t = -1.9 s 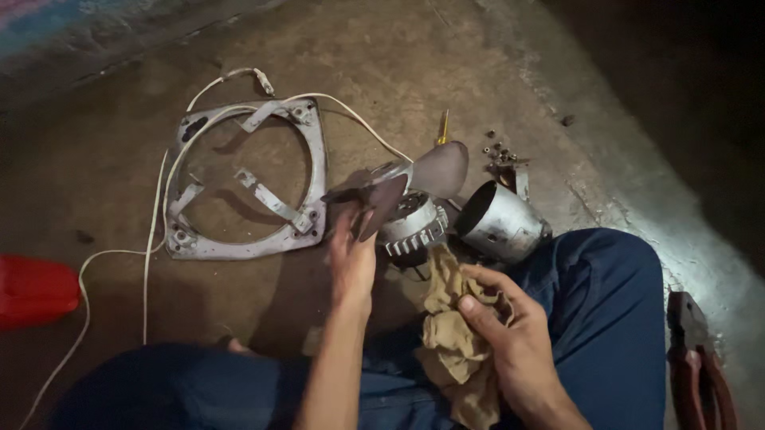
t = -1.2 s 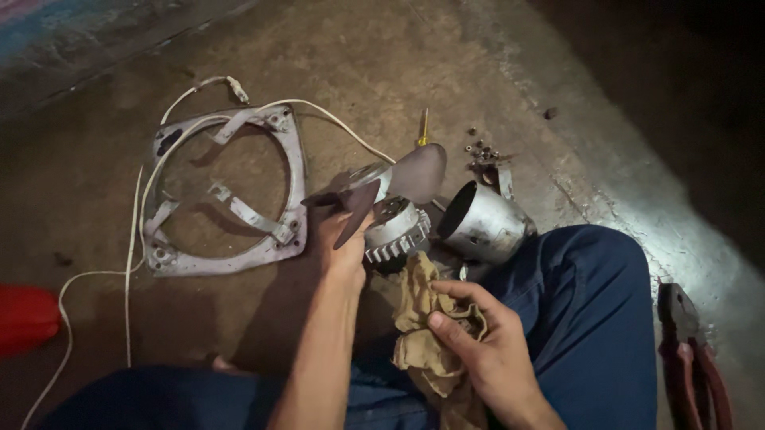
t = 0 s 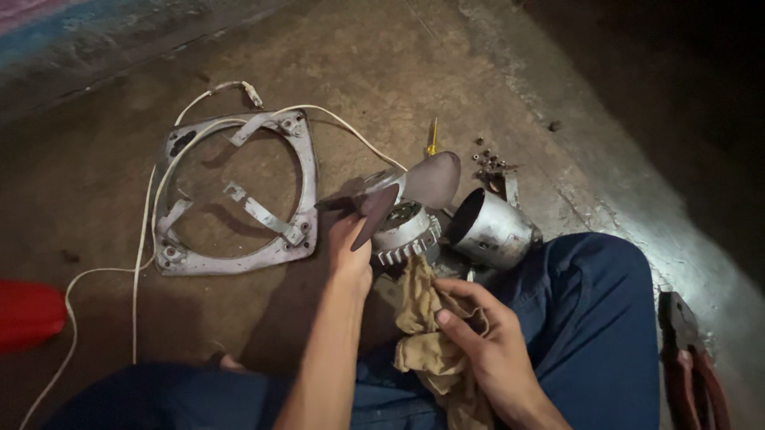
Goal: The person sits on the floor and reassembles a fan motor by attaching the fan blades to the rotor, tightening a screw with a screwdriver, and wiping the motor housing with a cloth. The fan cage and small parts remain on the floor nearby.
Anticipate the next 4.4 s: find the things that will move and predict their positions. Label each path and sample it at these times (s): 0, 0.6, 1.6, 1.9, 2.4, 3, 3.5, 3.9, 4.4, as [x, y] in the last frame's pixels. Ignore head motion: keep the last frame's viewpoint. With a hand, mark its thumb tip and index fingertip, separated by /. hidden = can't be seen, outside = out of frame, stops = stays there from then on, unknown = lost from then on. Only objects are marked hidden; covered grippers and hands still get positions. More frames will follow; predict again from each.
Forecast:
crumpled khaki cloth: [435, 342] [404, 305] stops
silver cylindrical motor cover: [491, 229] [491, 229] [491, 229] [491, 229] [491, 229] [491, 229] [471, 224] [470, 203] [474, 197]
right hand: [440, 313]/[434, 289] [417, 220]/[420, 212] [392, 202]/[385, 192] [406, 214]/[404, 213] [389, 216]/[390, 215] [401, 211]/[406, 217] [447, 254]/[446, 190] [452, 226]/[436, 205] [403, 211]/[412, 210]

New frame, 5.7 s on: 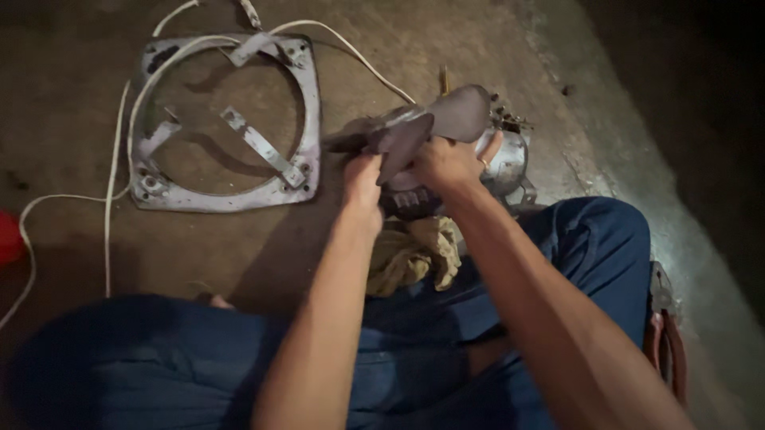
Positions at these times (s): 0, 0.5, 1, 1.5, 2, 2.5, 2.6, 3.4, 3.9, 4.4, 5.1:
yellow-handled screwdriver: [445, 86] [445, 86] [445, 86] [445, 86] [445, 86] [501, 29] [576, 29] [460, 147] [448, 146] stops
right hand: [412, 165]/[418, 154] [440, 147]/[438, 139] [452, 142]/[451, 131] [450, 141]/[451, 132] [463, 100]/[470, 98] [510, 45]/[519, 51] [590, 53]/[592, 38] [459, 150]/[461, 137] [449, 144]/[450, 150] [453, 152]/[452, 153] [453, 148]/[454, 154]

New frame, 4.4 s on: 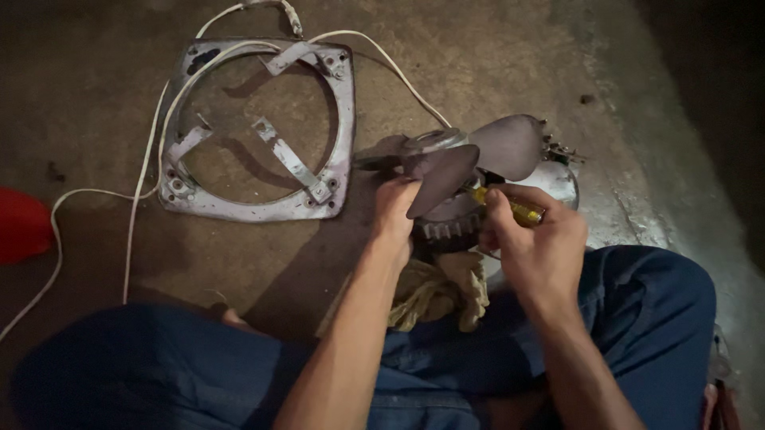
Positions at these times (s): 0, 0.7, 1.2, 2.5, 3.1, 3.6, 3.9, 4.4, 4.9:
yellow-handled screwdriver: [488, 197] [491, 194] [486, 196] [491, 194] [482, 200] [485, 196] [492, 194] [528, 194] [522, 192]
left hand: [428, 182]/[439, 181] [425, 181]/[435, 181] [423, 180]/[435, 177] [420, 182]/[430, 179] [426, 180]/[437, 178] [424, 182]/[433, 178] [424, 182]/[433, 175] [425, 181]/[429, 178] [423, 177]/[431, 164]
right hand: [494, 195]/[492, 193] [495, 191]/[494, 195] [493, 198]/[491, 188] [494, 193]/[493, 190] [486, 203]/[489, 188] [487, 203]/[488, 191] [496, 199]/[495, 188] [530, 199]/[528, 191] [526, 197]/[522, 191]

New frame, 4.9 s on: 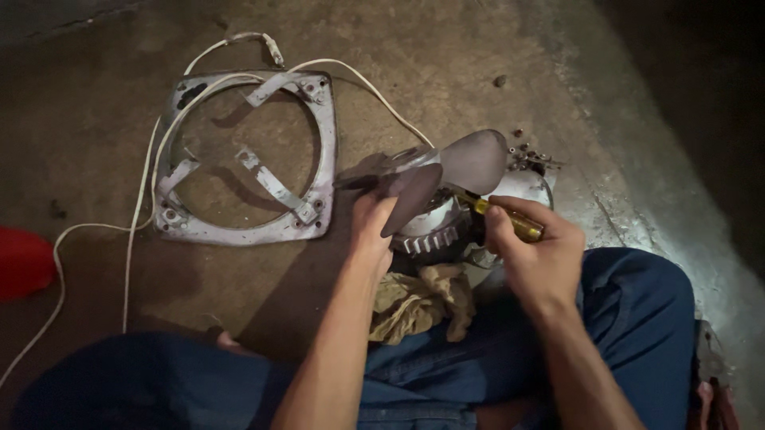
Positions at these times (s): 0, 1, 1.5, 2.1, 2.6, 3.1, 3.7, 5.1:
yellow-handled screwdriver: [484, 208] [473, 205] [472, 207] [471, 206] [469, 205] [468, 204] [467, 208] [463, 197]
left hand: [399, 194]/[408, 181] [404, 202]/[407, 193] [397, 199]/[407, 186] [407, 199]/[407, 197] [392, 198]/[401, 186] [403, 203]/[410, 193] [392, 198]/[402, 187] [401, 197]/[409, 191]
right hand: [493, 210]/[491, 204] [482, 210]/[481, 201] [481, 211]/[481, 202] [481, 212]/[480, 201] [480, 209]/[478, 200] [477, 209]/[477, 200] [478, 205]/[476, 205] [473, 201]/[469, 195]

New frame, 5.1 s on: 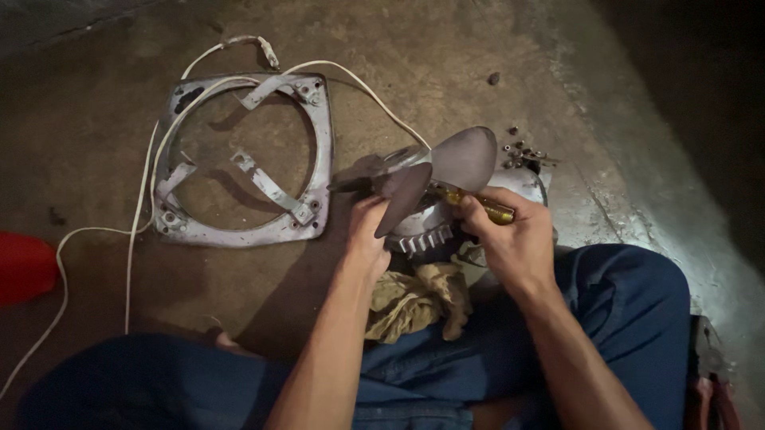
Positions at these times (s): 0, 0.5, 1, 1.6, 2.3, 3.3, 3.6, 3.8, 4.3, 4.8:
yellow-handled screwdriver: [458, 197] [459, 203] [458, 197] [500, 199] [468, 202] [494, 200] [510, 212] [499, 210] [493, 184] [493, 188]
left hand: [397, 198]/[406, 192] [396, 198]/[404, 189] [398, 200]/[405, 187] [399, 204]/[403, 195] [390, 200]/[395, 193] [376, 206]/[381, 205] [385, 205]/[398, 203] [385, 204]/[395, 200] [407, 229]/[397, 202] [409, 227]/[389, 198]
right hand: [467, 201]/[464, 195] [466, 204]/[463, 199] [467, 201]/[462, 197] [488, 190]/[485, 187] [479, 201]/[475, 199] [501, 188]/[500, 190] [538, 181]/[523, 199] [522, 179]/[512, 197] [505, 138]/[491, 173] [517, 148]/[514, 162]

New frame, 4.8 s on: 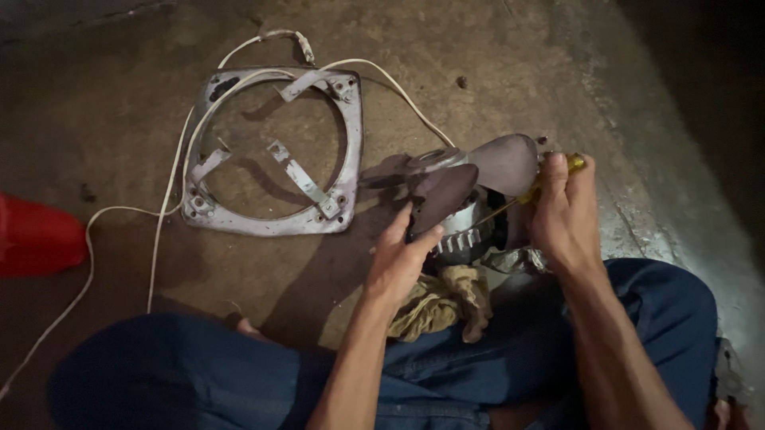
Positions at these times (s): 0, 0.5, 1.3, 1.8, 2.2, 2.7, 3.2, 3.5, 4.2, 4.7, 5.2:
yellow-handled screwdriver: [528, 195] [530, 198] [520, 205] [516, 214] [511, 215] [509, 213] [524, 209] [534, 201] [536, 203] [537, 202] [540, 188]
left hand: [441, 228]/[420, 198] [451, 229]/[433, 198] [415, 242]/[418, 209] [434, 239]/[419, 210] [431, 239]/[409, 211] [430, 238]/[414, 212] [432, 229]/[420, 227] [443, 234]/[426, 234] [412, 243]/[413, 240] [419, 233]/[407, 235] [406, 209]/[410, 217]
right hand: [558, 156]/[551, 170] [557, 157]/[544, 180] [545, 169]/[537, 184] [538, 184]/[531, 196] [533, 181]/[522, 198] [532, 181]/[520, 198] [554, 174]/[535, 196] [569, 171]/[554, 189] [569, 167]/[553, 186] [572, 164]/[555, 183] [554, 169]/[542, 179]

